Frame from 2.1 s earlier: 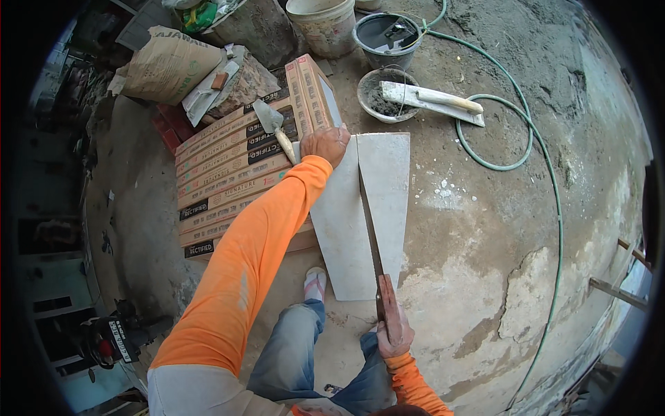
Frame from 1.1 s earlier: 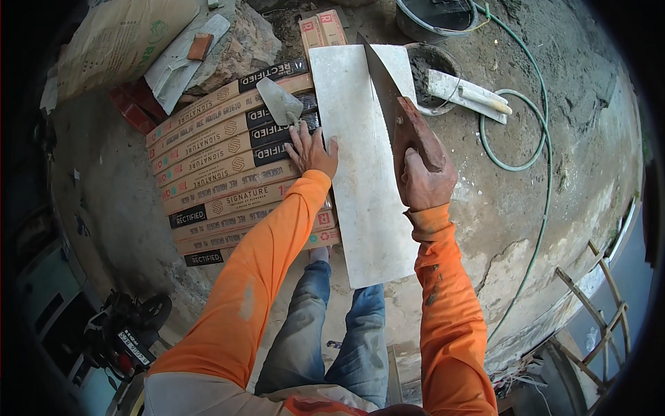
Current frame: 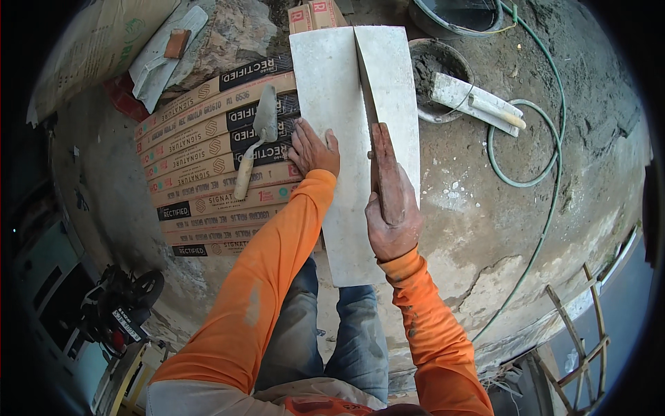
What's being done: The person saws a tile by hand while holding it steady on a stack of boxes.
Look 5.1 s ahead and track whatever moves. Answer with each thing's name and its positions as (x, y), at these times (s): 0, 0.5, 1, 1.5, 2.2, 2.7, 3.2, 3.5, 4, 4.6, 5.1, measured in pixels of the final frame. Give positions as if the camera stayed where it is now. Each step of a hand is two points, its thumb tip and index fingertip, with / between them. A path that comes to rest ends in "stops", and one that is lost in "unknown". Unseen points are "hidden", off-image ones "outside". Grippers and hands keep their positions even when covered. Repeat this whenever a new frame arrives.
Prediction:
hand saw with wooden handle: (377, 130) (377, 180) (377, 192) (378, 195) (381, 117) (382, 105) (377, 107) (377, 189) (378, 193) (380, 133) (379, 125)
left hand: (333, 132)/(302, 116) (346, 138)/(324, 112) (348, 137)/(328, 111) unknown
right hand: (378, 201)/(391, 162) (374, 262)/(384, 202) (373, 277)/(383, 225) (373, 282)/(381, 220) (374, 204)/(389, 154) (379, 186)/(397, 151) (377, 190)/(393, 152) (376, 258)/(388, 205) (376, 274)/(386, 224) (369, 217)/(389, 168) (375, 214)/(391, 164)

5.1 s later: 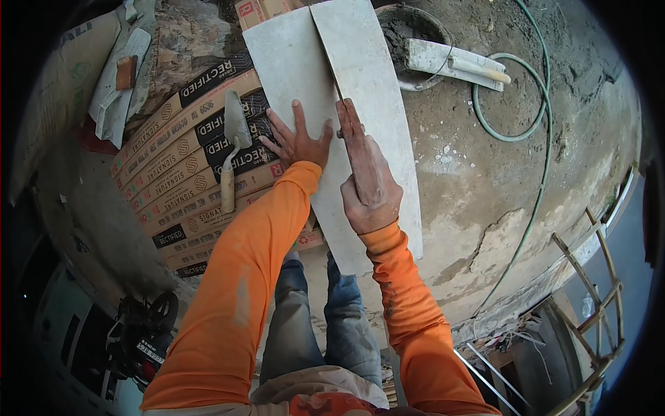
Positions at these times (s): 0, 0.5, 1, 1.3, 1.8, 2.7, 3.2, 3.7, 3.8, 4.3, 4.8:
hand saw with wooden handle: (344, 111) (345, 103) (339, 105) (359, 208) (357, 203) (357, 206) (357, 215) (360, 220) (360, 201) (358, 201) (354, 194)
right hand: (359, 207)/(365, 151) (349, 188)/(367, 142) (334, 185)/(365, 134) (355, 287)/(363, 236) (368, 284)/(369, 226) (372, 283)/(368, 225) (373, 286)/(368, 232) (370, 289)/(371, 236) (367, 275)/(366, 222) (364, 282)/(370, 227) (361, 275)/(371, 219)

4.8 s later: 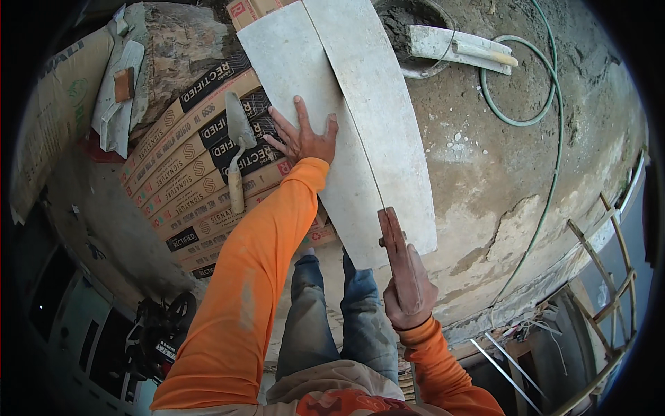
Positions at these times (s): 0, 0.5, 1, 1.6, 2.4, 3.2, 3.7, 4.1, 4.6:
hand saw with wooden handle: (377, 187) (373, 186) (379, 184) (376, 123) (395, 228) (376, 167) (377, 174) (375, 125) (375, 126)
right hand: (385, 270)/(395, 212) (389, 266)/(392, 213) (396, 268)/(400, 217) (375, 209)/(394, 157) (399, 292)/(400, 240) (391, 242)/(392, 200) (395, 254)/(394, 207) (390, 202)/(394, 163) (391, 216)/(396, 165)

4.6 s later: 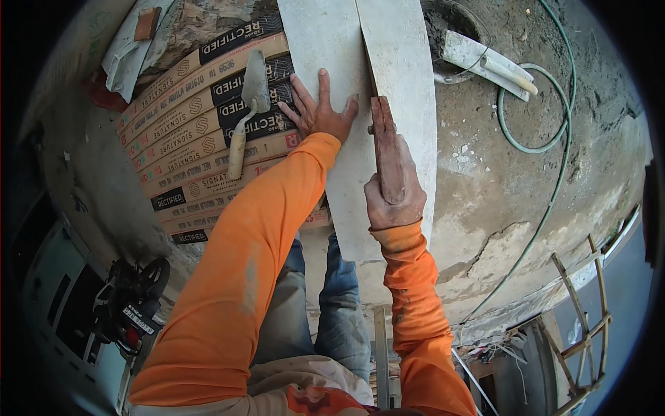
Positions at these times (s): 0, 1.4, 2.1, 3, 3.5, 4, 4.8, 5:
hand saw with wooden handle: (379, 111) (383, 158) (379, 162) (385, 116) (383, 124) (386, 139) (397, 235) (382, 162)
left hand: (352, 103)/(321, 73) (345, 98)/(312, 69) (334, 100)/(300, 72) (354, 103)/(322, 72) (352, 100)/(319, 71) unknown
right hand: (380, 206)/(395, 155) (371, 238)/(395, 190) (381, 245)/(389, 199) (383, 198)/(398, 160) (381, 205)/(398, 162) (382, 220)/(395, 172) (397, 318)/(400, 263) (384, 245)/(387, 192)

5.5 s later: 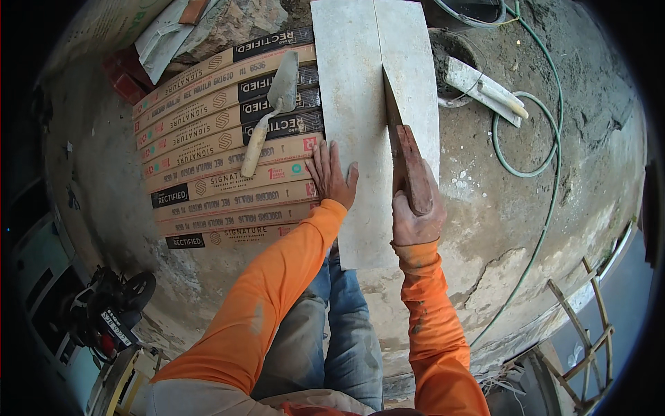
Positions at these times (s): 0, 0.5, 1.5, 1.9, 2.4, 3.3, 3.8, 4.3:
large white rectangular tile: (378, 122) (376, 99) (383, 93) stops
hand saw with wooden handle: (401, 138) (398, 91) (413, 137) (422, 178) (408, 173) (416, 125) (416, 139) (415, 124)
left hand: (357, 161)/(333, 137) (356, 122)/(327, 101) (358, 126)/(326, 105) (357, 123)/(325, 104) (353, 123)/(321, 104) (358, 122)/(326, 103) unknown
right hand: (404, 192)/(425, 157) (397, 137)/(413, 102) (422, 225)/(423, 148) (431, 265)/(439, 205) (418, 256)/(419, 196) (414, 198)/(424, 149) (411, 216)/(422, 166) (419, 209)/(429, 157)

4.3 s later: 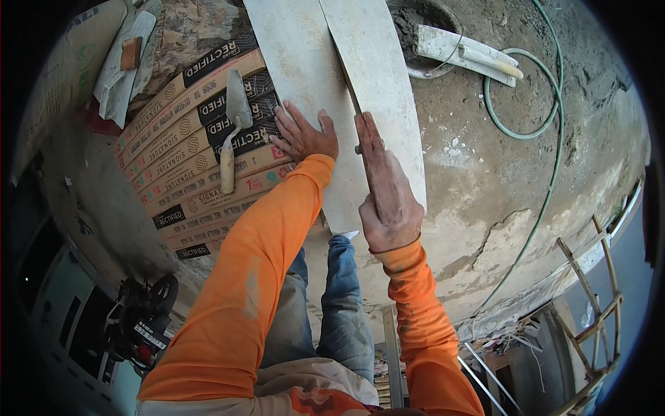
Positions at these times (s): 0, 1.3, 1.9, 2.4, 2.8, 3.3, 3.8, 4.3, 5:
hand saw with wooden handle: (366, 127) (368, 179) (368, 117) (368, 124) (375, 197) (375, 206) (376, 212) (386, 223) (368, 121)
right hand: (379, 218)/(383, 164) (383, 252)/(388, 199) (365, 194)/(382, 142) (374, 211)/(388, 156) (383, 271)/(388, 214) (387, 275)/(385, 218) (388, 285)/(387, 229) (395, 297)/(394, 237) (374, 200)/(384, 158)

